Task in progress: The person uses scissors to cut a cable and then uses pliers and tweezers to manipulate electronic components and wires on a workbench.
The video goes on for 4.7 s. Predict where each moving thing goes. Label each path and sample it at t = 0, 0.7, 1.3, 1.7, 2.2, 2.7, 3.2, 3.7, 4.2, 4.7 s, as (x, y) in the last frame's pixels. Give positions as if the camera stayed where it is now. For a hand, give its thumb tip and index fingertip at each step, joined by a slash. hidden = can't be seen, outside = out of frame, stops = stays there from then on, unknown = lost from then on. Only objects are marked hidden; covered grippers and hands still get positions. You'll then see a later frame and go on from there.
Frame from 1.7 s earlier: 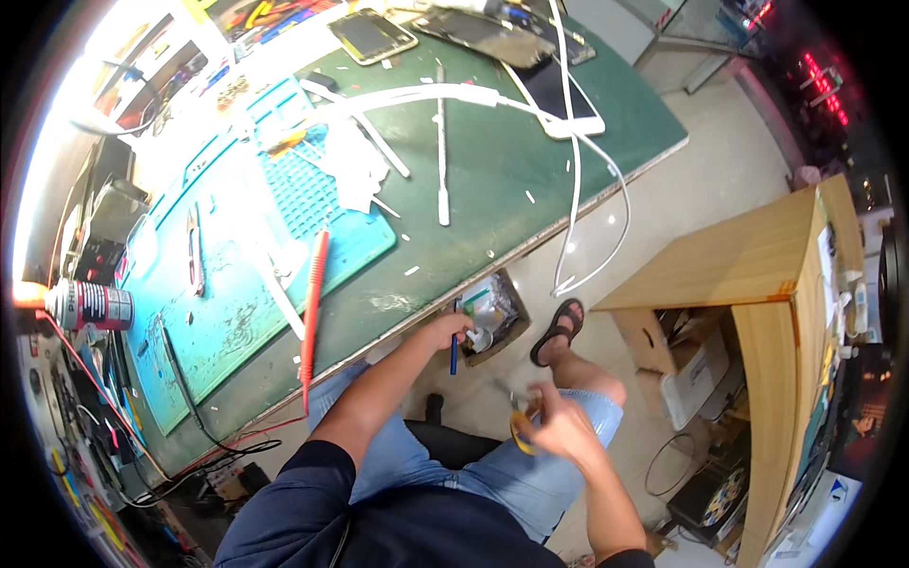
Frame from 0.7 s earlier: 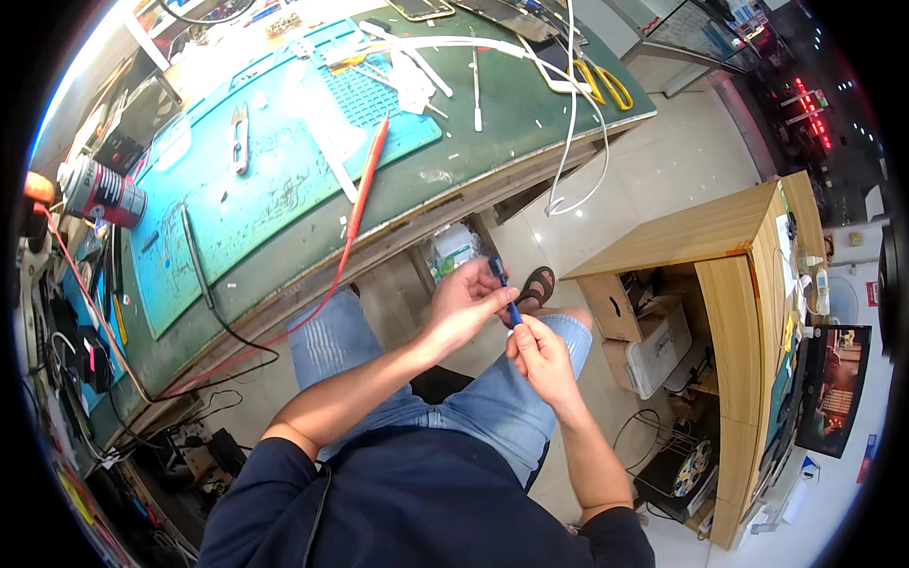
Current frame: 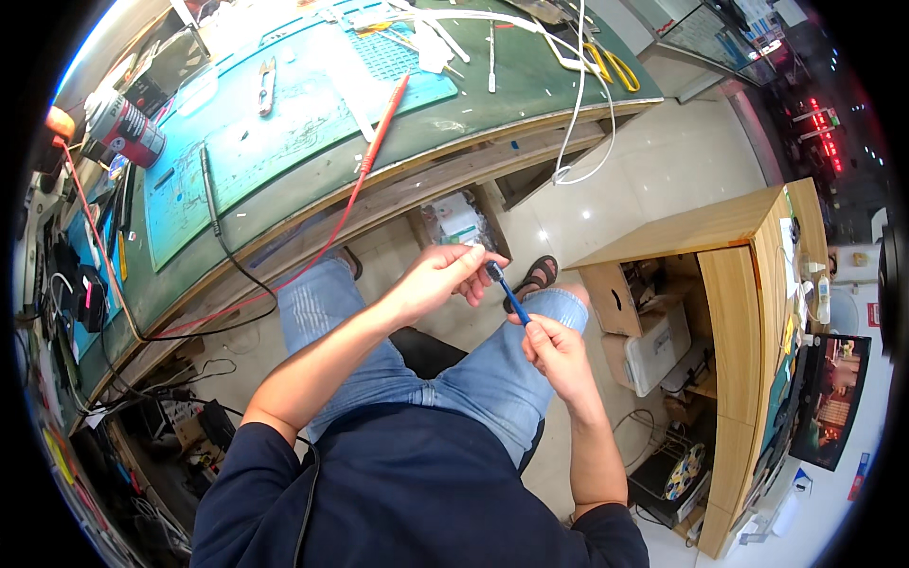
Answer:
blue toothbrush: (513, 300) (544, 270) (478, 246) (289, 150) (279, 160) (313, 137) (300, 159) (297, 166) (301, 159) (302, 169)
tiny metal electronic component: (252, 118) (252, 118) (232, 128) (220, 134) (220, 143) (220, 139) (219, 137) (221, 143) stops
left hand: (487, 259)/(503, 265) (339, 218)/(347, 200) (257, 143)/(260, 132) (215, 138)/(226, 129) (221, 152)/(226, 141) (219, 146)/(216, 143) (217, 145)/(217, 142) (219, 149)/(217, 147) (226, 150)/(220, 147) (227, 149)/(221, 151)
right hand: (530, 323)/(511, 317) (551, 300)/(549, 282) (484, 274)/(483, 247) (323, 195)/(302, 145) (318, 192)/(280, 154) (340, 178)/(315, 136) (326, 198)/(300, 156) (329, 202)/(296, 162) (334, 198)/(298, 157) (338, 202)/(303, 163)

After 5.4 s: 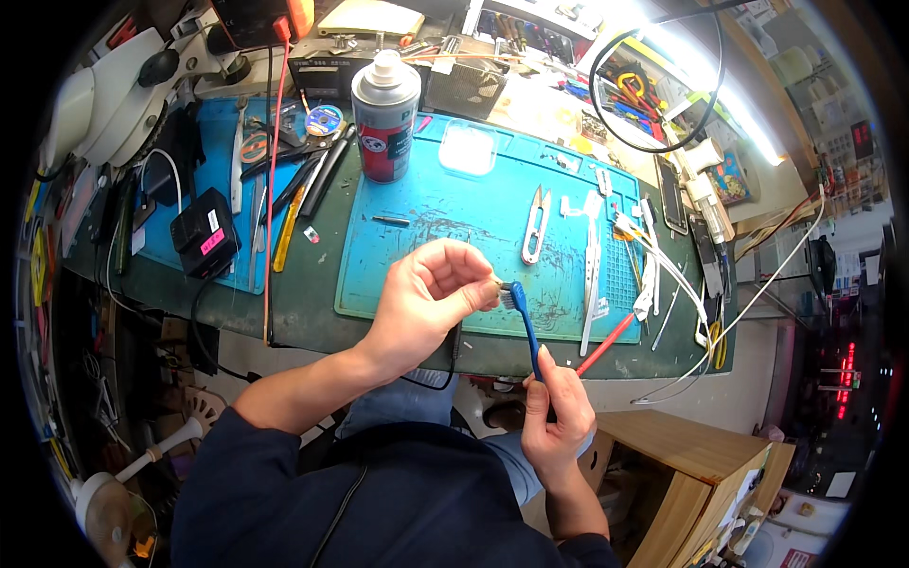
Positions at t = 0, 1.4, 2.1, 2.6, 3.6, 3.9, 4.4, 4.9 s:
blue toothbrush: (533, 338) (519, 333) (522, 345) (520, 330) (509, 317) (431, 279) (327, 265) (517, 422)
tiny metal electronic component: (501, 285) (488, 278) (489, 278) (484, 277) hidden hidden hidden hidden
red multimeter probe: (606, 342) (606, 342) (606, 342) (606, 342) (521, 321) (451, 288) (336, 311) (322, 273)
black multimeter probe: (457, 341) (457, 341) (457, 341) (457, 341) (457, 341) (443, 267) (323, 312) hidden
left hand: (492, 287)/(481, 272) (488, 281)/(483, 268) (481, 279)/(473, 266) (478, 281)/(471, 265) (356, 283)/(364, 269) (231, 305)/(233, 290) (253, 325)/(246, 313) (372, 316)/(366, 309)
right hand: (536, 379)/(541, 348) (525, 375)/(530, 342) (527, 384)/(532, 353) (532, 369)/(544, 340) (507, 360)/(528, 331) (446, 325)/(465, 287) (351, 309)/(363, 270) (513, 409)/(515, 408)

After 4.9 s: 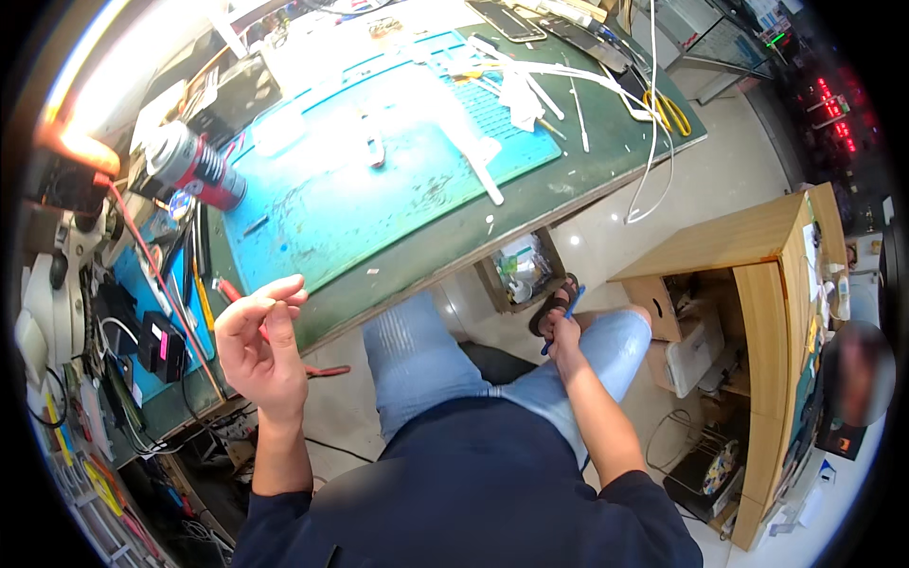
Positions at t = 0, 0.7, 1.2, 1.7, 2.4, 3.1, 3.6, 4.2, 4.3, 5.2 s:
blue toothbrush: (560, 322) (546, 305) (552, 269) (543, 292) (516, 357) (418, 88) (433, 90) stops
cardboard box of trash: (521, 270) (538, 258) (550, 239) hidden hidden hidden hidden hidden hidden hidden
left hand: (279, 307)/(266, 304) (260, 254)/(259, 244) (257, 270)/(257, 265) (290, 291)/(290, 293) (337, 256)/(336, 243) (363, 147)/(360, 130) (359, 156)/(358, 139) (363, 165)/(362, 156) (367, 166)/(367, 162) (370, 167)/(377, 164)
right hand: (550, 312)/(551, 311) (535, 299)/(537, 302) (540, 262)/(543, 262) (549, 215)/(546, 218) (530, 370)/(522, 382) (420, 100)/(417, 79) (382, 140)/(374, 127) (383, 150)/(375, 143) (388, 154)/(378, 136) (391, 153)/(372, 127)

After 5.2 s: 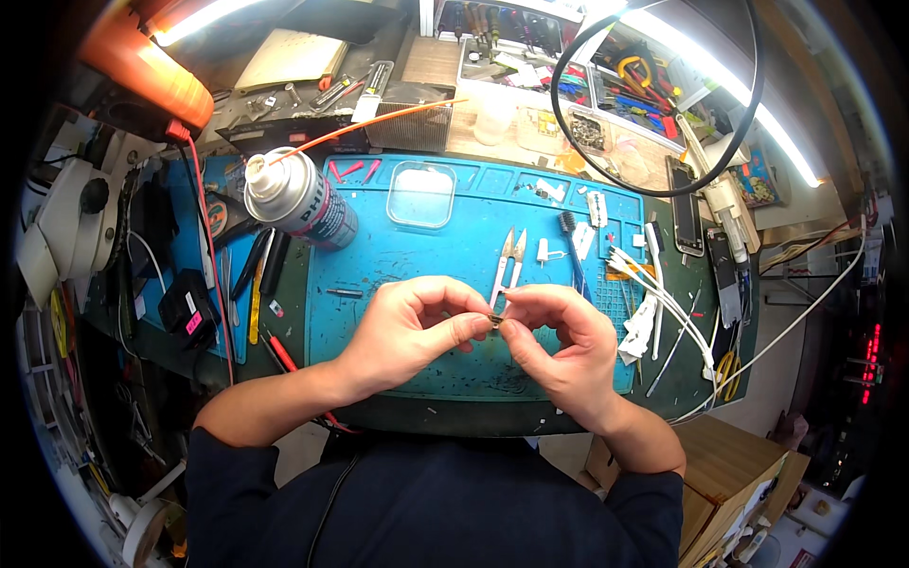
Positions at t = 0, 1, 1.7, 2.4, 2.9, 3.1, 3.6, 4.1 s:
tiny metal electronic component: (496, 321) (495, 321) (474, 330) (434, 349) (432, 345) (432, 344) stops
metal scalpel: (563, 372) (563, 372) (563, 372) (563, 372) (563, 372) (580, 287) (596, 304) (512, 404)
left hand: (480, 324)/(486, 316) (481, 327)/(481, 326) (302, 238)/(203, 177) (406, 351)/(414, 336) (421, 349)/(434, 333) (417, 347)/(432, 330) (393, 368)/(415, 345) (396, 369)/(426, 341)
right hand: (506, 328)/(507, 295) (512, 323)/(505, 309) (486, 331)/(481, 319) (463, 345)/(453, 320) (584, 344)/(587, 321) (579, 323)/(587, 295) (613, 345)/(605, 321) (490, 420)/(504, 382)

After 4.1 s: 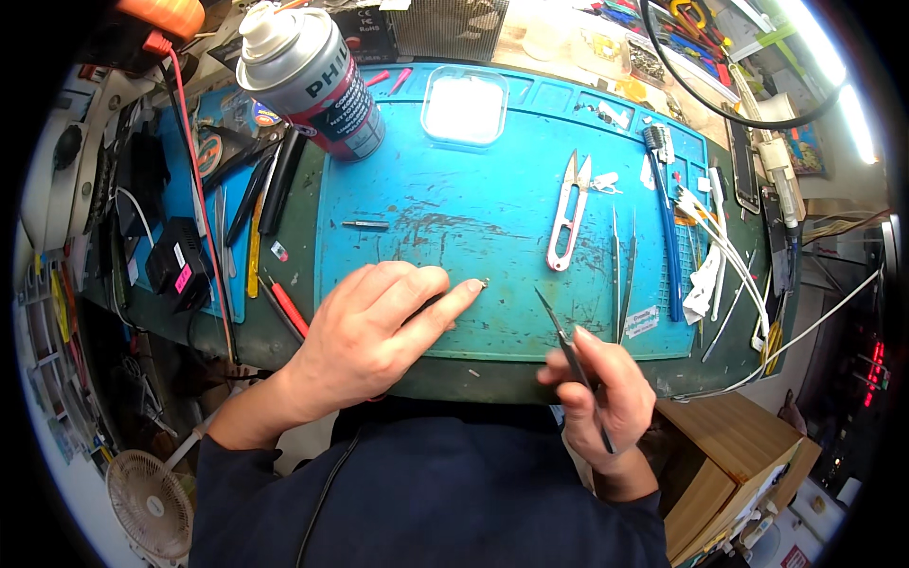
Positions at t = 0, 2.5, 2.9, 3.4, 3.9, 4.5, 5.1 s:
metal scalpel: (575, 366) (532, 358) (534, 359) (536, 359) (533, 359) (531, 359) (551, 363)
left hand: (429, 322)/(468, 286) (429, 325)/(474, 287) (429, 325)/(474, 287) (433, 324)/(476, 287) (432, 324)/(474, 287) (429, 322)/(475, 287) (451, 308)/(472, 281)
right hand: (548, 387)/(565, 340) (520, 359)/(517, 331) (521, 360)/(518, 332) (521, 359)/(518, 331) (520, 359)/(517, 331) (520, 358)/(516, 330) (522, 358)/(530, 323)

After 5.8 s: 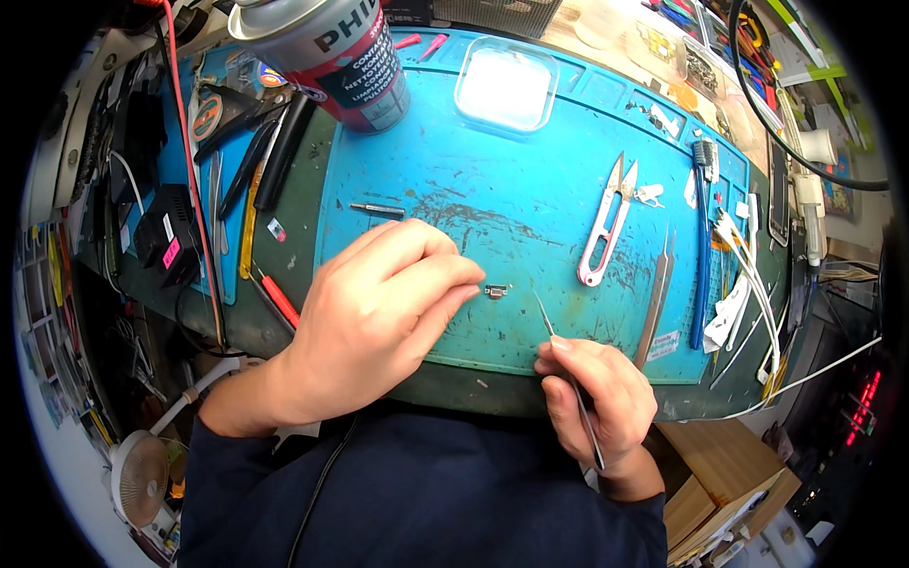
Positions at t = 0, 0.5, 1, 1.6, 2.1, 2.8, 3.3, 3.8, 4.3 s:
metal scalpel: (571, 381) (567, 381) (561, 382) (559, 381) (556, 381) (556, 381) (554, 385) (581, 397) (702, 320)
left hand: (462, 296)/(467, 278) (478, 302)/(482, 283) (481, 305)/(491, 281) (470, 307)/(485, 276) (477, 304)/(493, 284) (476, 302)/(485, 289) (476, 300)/(485, 287) (479, 298)/(483, 288) (481, 290)/(490, 276)
right hand: (540, 372)/(554, 341) (537, 375)/(548, 345) (536, 376)/(538, 348) (534, 374)/(536, 342) (533, 373)/(536, 343) (536, 369)/(536, 343) (538, 370)/(536, 346) (560, 381)/(574, 369) (737, 317)/(744, 284)

